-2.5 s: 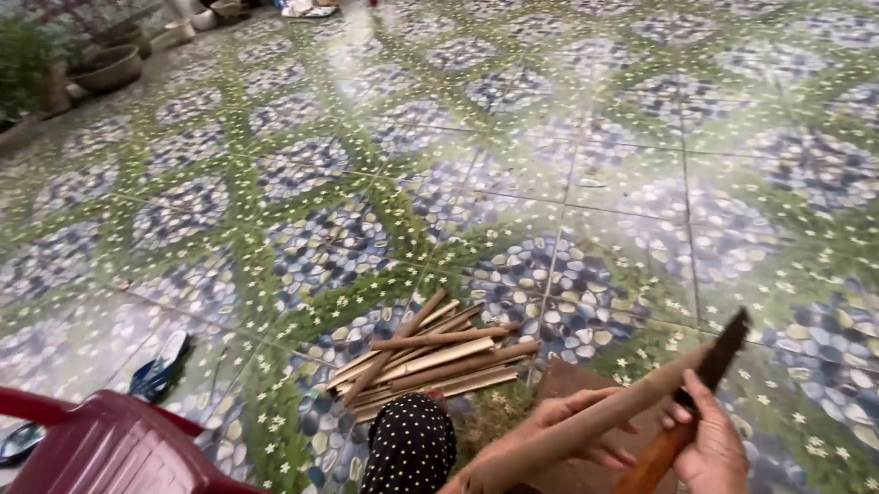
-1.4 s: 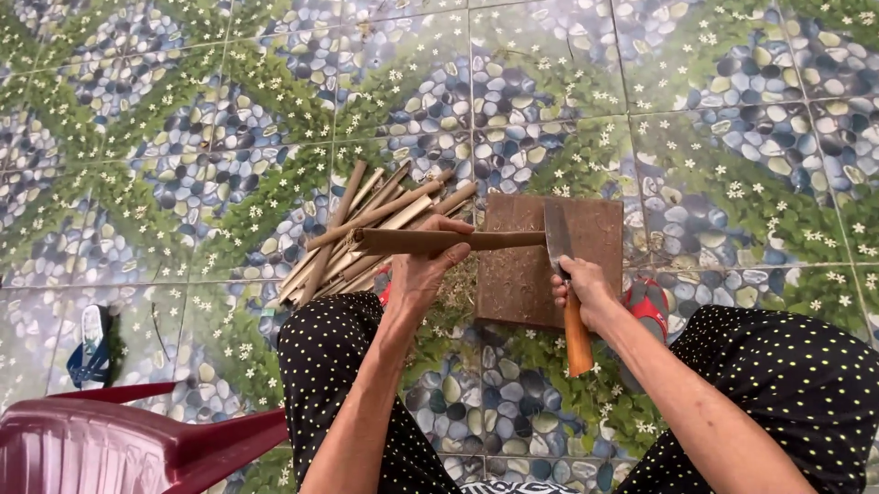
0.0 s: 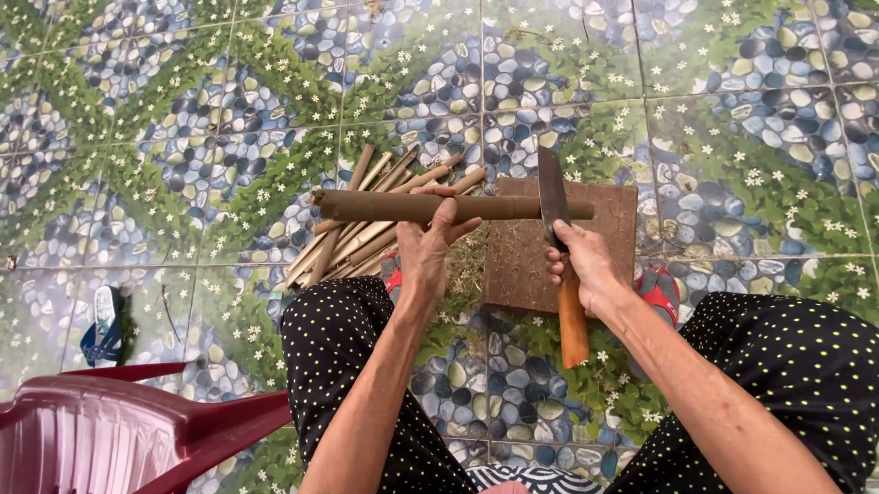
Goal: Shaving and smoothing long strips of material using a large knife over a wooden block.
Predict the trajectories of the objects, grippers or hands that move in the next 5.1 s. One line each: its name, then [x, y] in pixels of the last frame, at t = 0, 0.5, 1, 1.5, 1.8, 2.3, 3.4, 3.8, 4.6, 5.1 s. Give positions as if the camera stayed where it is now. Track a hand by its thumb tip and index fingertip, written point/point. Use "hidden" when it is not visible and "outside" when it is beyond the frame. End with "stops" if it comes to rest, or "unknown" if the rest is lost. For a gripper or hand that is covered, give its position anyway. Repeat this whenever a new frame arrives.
large knife with wooden handle: [563, 254] [571, 252] [549, 252] [555, 252] [561, 253] [552, 250] [547, 253] [531, 259] stops
split bamboo strip: [453, 207] [487, 216] [480, 216] [480, 218] [477, 220] [473, 219] stops
left hand: [453, 199]/[451, 191] [468, 211]/[461, 200] [451, 214]/[447, 203] [454, 216]/[450, 204] [456, 218]/[452, 207] [449, 214]/[444, 203] [438, 212]/[431, 204] [434, 213]/[424, 207] [443, 210]/[431, 206] [443, 211]/[431, 206]
right hand: [555, 223]/[556, 233] [565, 224]/[564, 231] [536, 226]/[540, 236] [543, 220]/[548, 234] [549, 220]/[552, 232] [541, 218]/[539, 235] [543, 225]/[538, 241] [528, 227]/[524, 247] [541, 225]/[534, 242] [530, 228]/[528, 246]

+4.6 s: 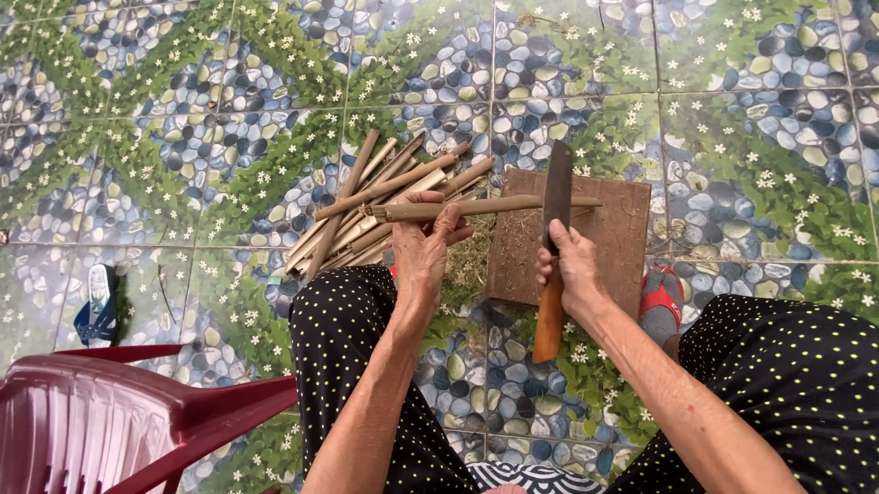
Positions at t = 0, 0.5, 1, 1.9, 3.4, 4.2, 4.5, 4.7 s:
large knife with wooden handle: [554, 250] [548, 253] [570, 249] [564, 270] [558, 270] [587, 261] [575, 263] [545, 261]
left hand: [455, 201]/[442, 196] [456, 202]/[443, 196] [448, 194]/[447, 189] [471, 218]/[455, 205] [473, 232]/[474, 214] stops
right hand: [553, 219]/[544, 237] [541, 222]/[538, 241] [565, 222]/[559, 235] [556, 243]/[557, 252] [545, 237]/[548, 251] [587, 233]/[577, 242] [573, 233]/[565, 249] [535, 230]/[535, 248]

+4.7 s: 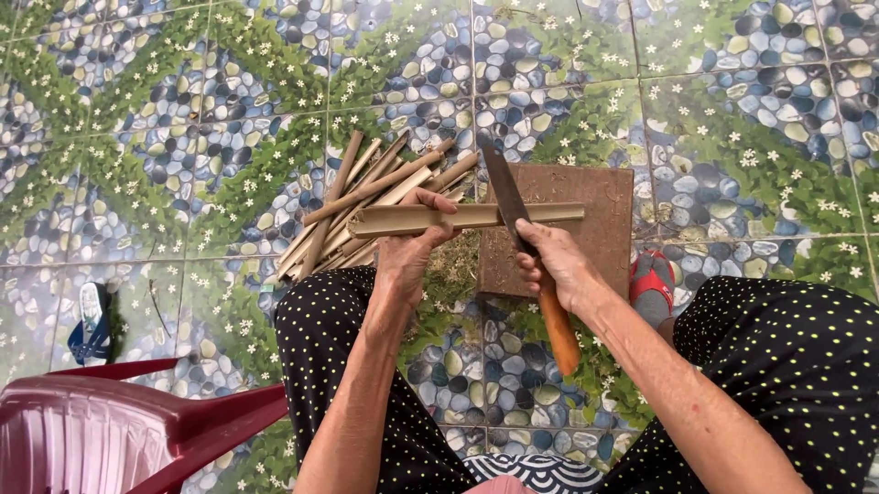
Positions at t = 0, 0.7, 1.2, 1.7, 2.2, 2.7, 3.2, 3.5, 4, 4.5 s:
large knife with wooden handle: [529, 251] [544, 251] [537, 256] [530, 264] [524, 267] [526, 256] [511, 260] [515, 253] [540, 233] [521, 242]
split bamboo strip: [466, 217] [467, 217] [466, 217] [468, 218] [475, 218] [475, 216] [476, 216] [475, 211] [479, 266] [522, 298]
left hand: [455, 223]/[450, 207] [457, 226]/[457, 208] [455, 225]/[456, 207] [458, 224]/[452, 189] [470, 217]/[445, 178] [469, 216]/[406, 163] [476, 217]/[419, 163] [469, 205]/[459, 182] [445, 178]/[440, 177] [473, 193]/[481, 186]
right hand: [517, 220]/[519, 238] [539, 222]/[537, 238] [531, 223]/[530, 242] [523, 235]/[525, 255] [518, 235]/[520, 256] [520, 224]/[517, 244] [502, 227]/[498, 249] [507, 221]/[499, 245] [514, 250]/[525, 242] [503, 261]/[505, 239]

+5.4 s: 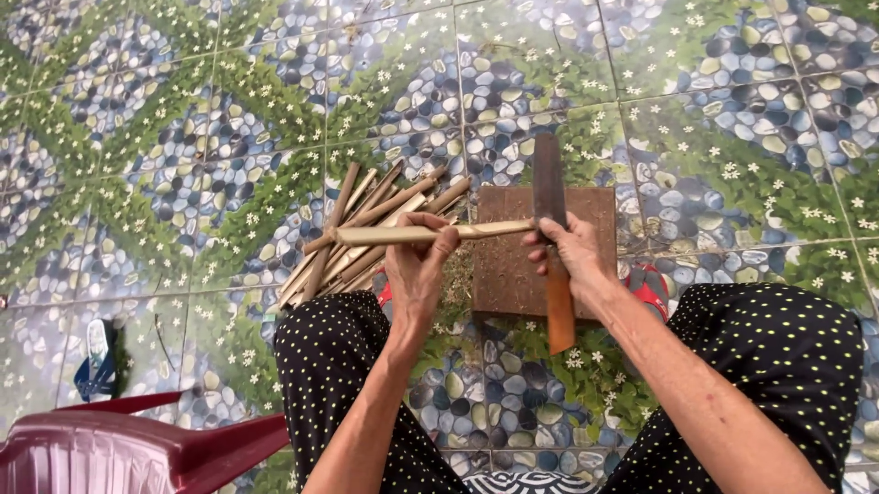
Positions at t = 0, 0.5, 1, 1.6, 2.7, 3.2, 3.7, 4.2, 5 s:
large knife with wooden handle: [554, 242] [565, 266] [555, 274] [549, 279] [555, 294] [543, 288] [524, 262] [510, 235] [556, 279]
split bamboo strip: [439, 232] [435, 233] [432, 232] [432, 232] [435, 239] [425, 235] [416, 233] [417, 228] [431, 232]
left hand: [453, 224]/[441, 227] [440, 227]/[426, 226] [439, 230]/[423, 223] [439, 231]/[424, 223] [447, 237]/[431, 232] [442, 230]/[424, 230] [450, 229]/[432, 234] stops
right hand: [542, 221]/[537, 223] [561, 243]/[557, 249] [550, 249]/[545, 261] [538, 247]/[536, 265] [551, 271]/[554, 273] [536, 254]/[534, 268] [507, 243]/[515, 251] [479, 241]/[490, 231] [547, 256]/[546, 261]

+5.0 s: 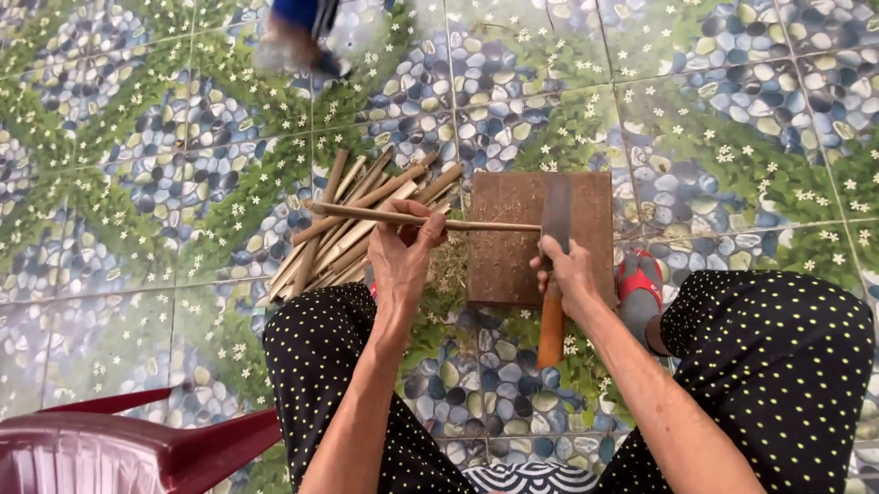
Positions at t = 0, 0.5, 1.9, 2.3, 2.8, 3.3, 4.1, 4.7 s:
large knife with wooden handle: [554, 266] [542, 282] [559, 274] [548, 267] [511, 275] [505, 276] [558, 266] [536, 248]
split bamboo strip: [426, 221] [419, 222] [435, 221] [438, 217] [449, 222] [448, 221] [440, 216] [450, 220]
right hand: [544, 243]/[543, 248] [542, 250]/[533, 260] [556, 242]/[561, 246] [541, 230]/[544, 240] [494, 237]/[497, 253] [488, 238]/[493, 255] [553, 229]/[556, 241] [527, 224]/[528, 241]

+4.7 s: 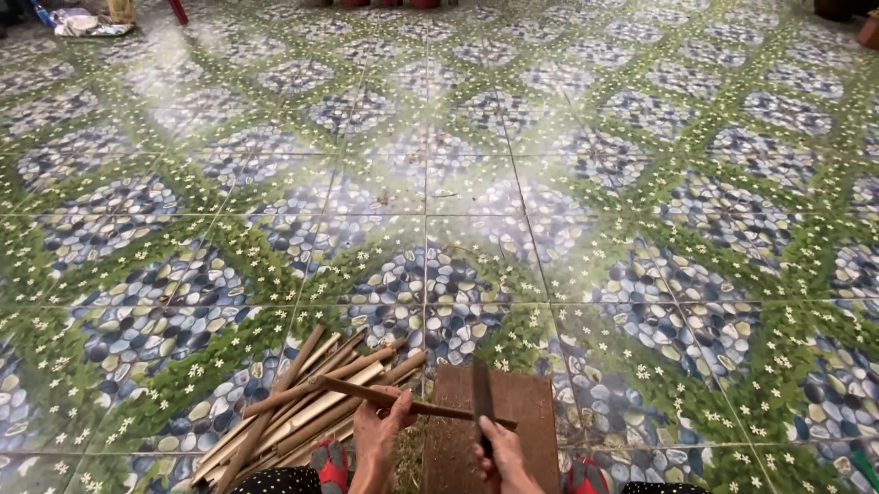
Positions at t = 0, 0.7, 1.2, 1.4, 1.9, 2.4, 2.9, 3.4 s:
large knife with wooden handle: [488, 442] [480, 471] [463, 471] [490, 469] [454, 472] [452, 468] [469, 459] [466, 464]
right hand: [481, 417]/[480, 434] [468, 426]/[472, 443] [454, 430]/[457, 446] [489, 431]/[486, 444] [445, 428]/[445, 448] [442, 427]/[445, 448] [467, 421]/[469, 438] [459, 423]/[461, 444]

